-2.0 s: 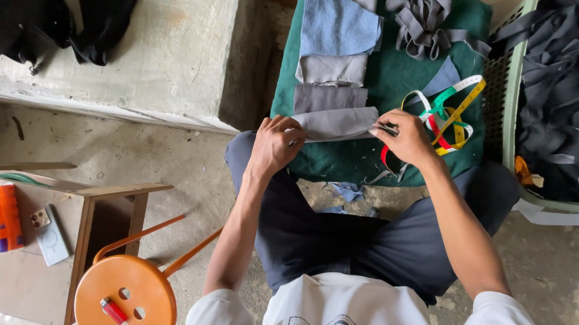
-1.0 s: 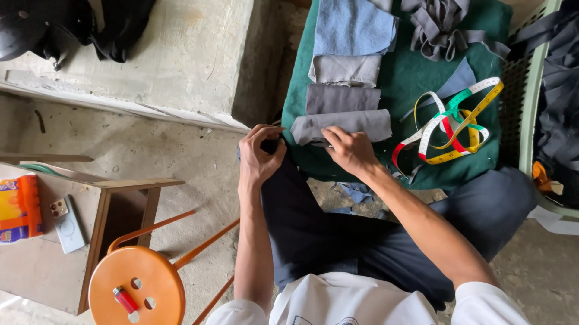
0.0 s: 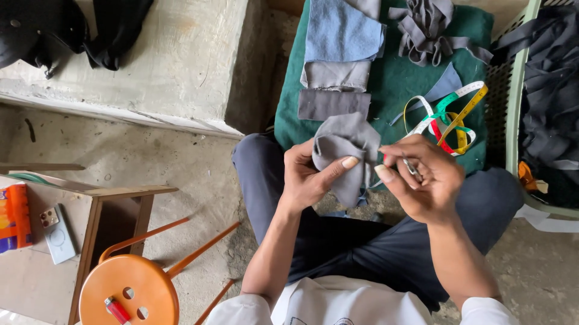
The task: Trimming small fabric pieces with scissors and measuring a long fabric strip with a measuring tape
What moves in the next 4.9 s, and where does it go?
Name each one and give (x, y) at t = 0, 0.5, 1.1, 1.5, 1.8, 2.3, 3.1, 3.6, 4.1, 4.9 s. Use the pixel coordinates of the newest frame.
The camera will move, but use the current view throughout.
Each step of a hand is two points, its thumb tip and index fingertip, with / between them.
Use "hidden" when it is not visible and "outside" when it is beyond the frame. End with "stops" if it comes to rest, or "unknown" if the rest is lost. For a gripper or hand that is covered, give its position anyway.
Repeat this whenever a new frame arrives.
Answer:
folded gray fabric piece: (347, 153) (368, 190) (377, 190) (348, 172) (317, 152) (330, 156) (314, 137) (322, 111) (326, 96) (321, 94)
small metal thread snips: (410, 167) (422, 194) (450, 191) (496, 197) (438, 220) (385, 174) (395, 171) (353, 146) (356, 129) (355, 151)
thin pale thread: hidden (391, 186) (402, 182) (403, 181) (391, 206) hidden hidden hidden hidden hidden
left hand: (353, 162)/(346, 153) (365, 172)/(361, 147) (376, 172)/(372, 150) (340, 148)/(329, 129) (304, 128)/(290, 121) (318, 125)/(305, 119) (296, 104)/(296, 91) (333, 100)/(309, 44) (337, 81)/(312, 26) (326, 83)/(322, 63)
right hand: (379, 167)/(384, 149) (385, 197)/(394, 171) (412, 176)/(415, 177) (450, 192)/(448, 188) (407, 234)/(410, 233) (366, 180)/(369, 171) (367, 182)/(377, 148) (331, 155)/(337, 152) (329, 135)/(335, 131) (340, 153)/(339, 162)

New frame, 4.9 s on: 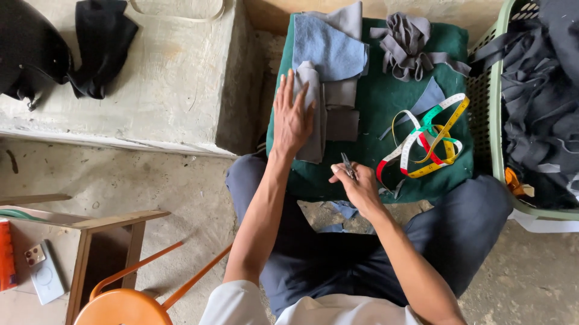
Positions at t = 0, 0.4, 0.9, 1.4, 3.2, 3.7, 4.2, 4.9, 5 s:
folded gray fabric piece: (310, 113) (307, 103) (317, 105) (375, 117) stops
small metal thread snips: (347, 166) (388, 169) (456, 154) (472, 157) (451, 165) stops
left hand: (314, 102)/(309, 83) (345, 129)/(321, 91) (349, 161)/(330, 120) (290, 242)/(284, 232) unknown
right hand: (334, 170)/(332, 178) (370, 165)/(366, 174) (433, 146)/(427, 156) (458, 146)/(455, 159) (532, 151)/(541, 148) outside outside outside outside

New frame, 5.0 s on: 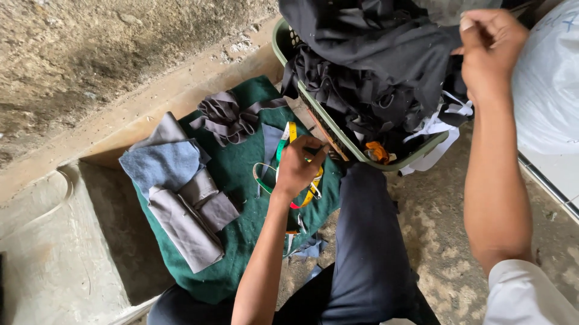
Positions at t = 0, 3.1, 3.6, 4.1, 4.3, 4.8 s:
bundle of black fabric: (389, 43) (421, 27) (286, 13) (292, 85) (385, 126) (351, 65)
left hand: (327, 148)/(323, 145) outside outside (216, 36)/(194, 21) (338, 89)/(322, 40) (340, 72)/(323, 19)

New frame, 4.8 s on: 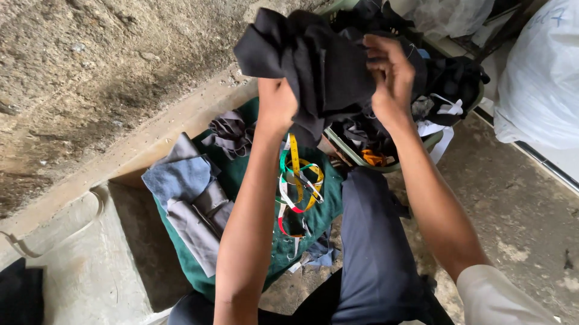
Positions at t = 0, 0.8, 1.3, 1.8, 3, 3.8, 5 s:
bundle of black fabric: (308, 70) (183, 126) (341, 72) (281, 55) (73, 168) (203, 221) (205, 239)
long black fabric strip: hidden hidden hidden hidden (323, 77) (190, 138) (173, 176)
left hand: (318, 79)/(303, 38) (232, 131)/(212, 71) (358, 77)/(344, 33) (336, 77)/(331, 48) (219, 187)/(218, 175) (190, 243)/(184, 230) (77, 243)/(96, 219)
right hand: (360, 69)/(364, 43) (386, 25)/(376, 35) (364, 25)/(346, 24) (350, 88)/(362, 53) (370, 41)/(363, 58) (187, 70)/(239, 100) (303, 137)/(296, 128)

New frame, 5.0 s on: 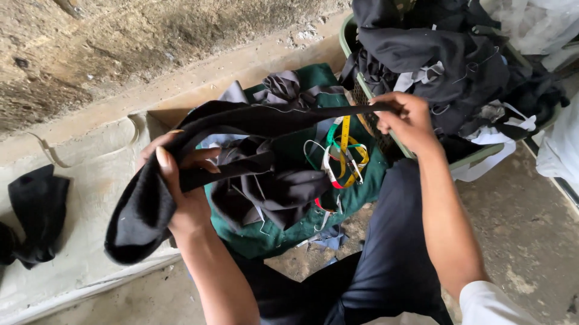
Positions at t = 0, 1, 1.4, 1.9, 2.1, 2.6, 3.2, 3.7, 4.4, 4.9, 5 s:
long black fabric strip: (249, 117) (272, 185) (286, 173) (284, 130) (277, 129) (286, 154) (277, 177) (272, 182) (258, 187) (259, 191) (236, 205)
left hand: (162, 155)/(177, 138) (213, 244)/(187, 245) (269, 190)/(259, 168) (243, 149)/(248, 133) (211, 130)/(209, 123) (214, 165)/(204, 166) (206, 187)/(210, 201) (207, 193)/(208, 196) (214, 192)/(208, 191) (248, 171)/(244, 168) (284, 160)/(283, 155)
right hand: (375, 114)/(371, 102) (342, 120)/(334, 105) (321, 136)/(307, 114) (336, 108)/(326, 102) (335, 121)/(328, 110) (362, 135)/(356, 114) (350, 160)/(334, 140) (346, 159)/(346, 146) (327, 209)/(330, 206) (356, 180)/(353, 160) (359, 175)/(357, 164)

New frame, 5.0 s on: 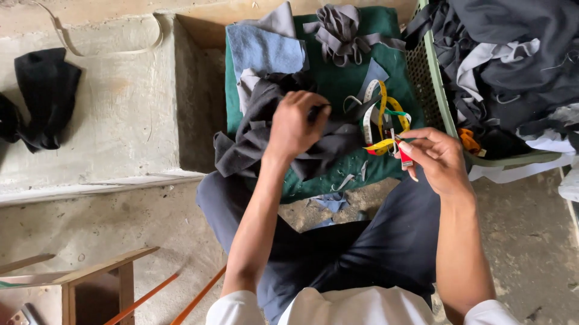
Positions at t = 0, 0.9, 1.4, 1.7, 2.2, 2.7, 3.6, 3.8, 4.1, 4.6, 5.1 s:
multicolored measuring tape: (385, 122) (395, 128) (367, 130) (357, 132) (354, 134) (359, 137) (376, 147) (368, 131) (359, 130) (352, 132) (361, 136)
long black fabric strip: (262, 144) (314, 132) (347, 117) (333, 132) (341, 135) (341, 137) (359, 117) (352, 119) (337, 130) (336, 130) (352, 110)
left hand: (326, 110)/(326, 103) (364, 101)/(363, 102) (341, 139)/(342, 123) (330, 139)/(332, 132) (337, 137)/(344, 140) (328, 138)/(330, 134) (345, 100)/(360, 106) (337, 110)/(351, 112) (323, 112)/(338, 110) (337, 123)/(338, 113) (353, 99)/(357, 82)
right hand: (403, 147)/(403, 135) (417, 130)/(416, 133) (342, 140)/(340, 139) (329, 147)/(329, 149) (351, 144)/(352, 132) (371, 129)/(372, 126) (360, 142)/(362, 147) (360, 146)/(361, 154) (353, 150)/(352, 157) (345, 155)/(347, 165) (353, 154)/(338, 160)

